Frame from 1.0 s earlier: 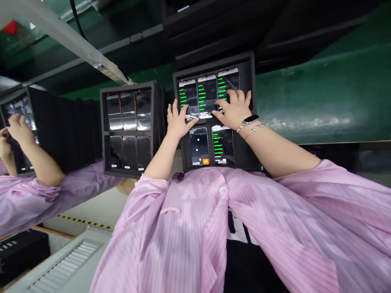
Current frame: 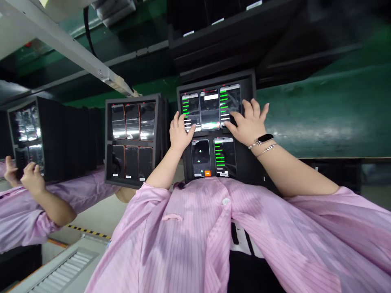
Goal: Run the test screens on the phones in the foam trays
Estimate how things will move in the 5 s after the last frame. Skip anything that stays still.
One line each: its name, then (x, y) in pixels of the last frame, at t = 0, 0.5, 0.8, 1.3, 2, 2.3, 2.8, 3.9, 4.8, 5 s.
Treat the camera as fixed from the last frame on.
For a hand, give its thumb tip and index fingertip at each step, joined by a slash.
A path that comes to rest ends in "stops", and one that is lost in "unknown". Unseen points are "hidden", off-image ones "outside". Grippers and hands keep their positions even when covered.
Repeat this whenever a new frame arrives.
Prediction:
left hand: (196, 123)/(186, 114) (200, 80)/(195, 88) (201, 85)/(197, 90) (190, 111)/(185, 104) (198, 130)/(187, 120) (196, 129)/(188, 120) (186, 164)/(186, 154) (194, 160)/(184, 148) (198, 161)/(187, 147) (201, 141)/(190, 126)
right hand: (228, 121)/(231, 112) (216, 74)/(221, 82) (208, 79)/(212, 86) (234, 96)/(226, 90) (214, 132)/(213, 120) (226, 134)/(229, 120) unknown

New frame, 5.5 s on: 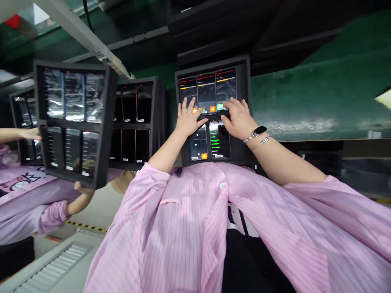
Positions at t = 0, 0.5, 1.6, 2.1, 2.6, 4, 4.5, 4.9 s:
black foam tray with five phones: (213, 116) (213, 116) (213, 115) (216, 107) (229, 114) (314, 122) (292, 111) (294, 114)
left hand: (210, 119)/(205, 108) (197, 116)/(186, 105) unknown
right hand: (222, 117)/(221, 105) (222, 121)/(222, 107) (239, 131)/(248, 117) (263, 130)/(260, 120) (269, 140)/(264, 129) (368, 155)/(367, 143) (335, 127)/(337, 120) (246, 139)/(246, 126)

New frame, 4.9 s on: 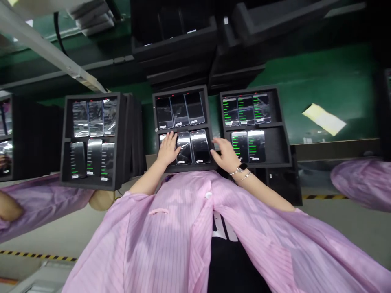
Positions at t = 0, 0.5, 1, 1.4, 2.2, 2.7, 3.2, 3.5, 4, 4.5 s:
left hand: (180, 146)/(177, 134) (175, 147)/(175, 132) (178, 146)/(176, 131) (192, 147)/(196, 136) (171, 110)/(173, 101) (172, 112)/(170, 99) (181, 107)/(182, 96) (184, 109)/(186, 99) (180, 124)/(178, 114) (171, 159)/(167, 150)
right hand: (213, 150)/(212, 138) (196, 157)/(203, 143) (196, 145)/(202, 129) (189, 121)/(198, 107) (189, 122)/(196, 107) (189, 121)/(195, 108) (189, 121)/(195, 107) (189, 120)/(196, 107) (191, 126)/(194, 115) (187, 159)/(188, 150)

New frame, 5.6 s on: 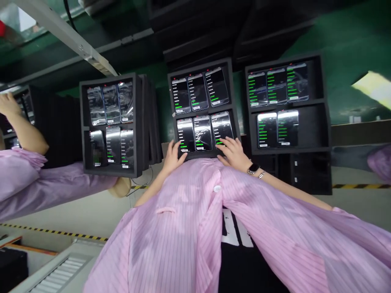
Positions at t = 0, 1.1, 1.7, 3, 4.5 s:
left hand: (187, 153)/(180, 142) (187, 146)/(181, 135) (186, 121)/(174, 109) (192, 142)/(185, 131) (189, 117)/(183, 108)
right hand: (218, 154)/(215, 145) (196, 149)/(196, 135) (208, 119)/(212, 104) (217, 145)/(218, 132) (221, 114)/(226, 99)

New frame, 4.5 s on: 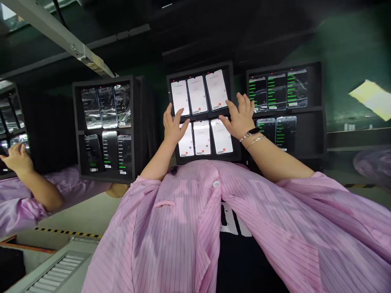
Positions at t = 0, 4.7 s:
left hand: (189, 121)/(183, 112) (160, 161)/(153, 133)
right hand: (220, 119)/(226, 103) (265, 117)/(259, 109)

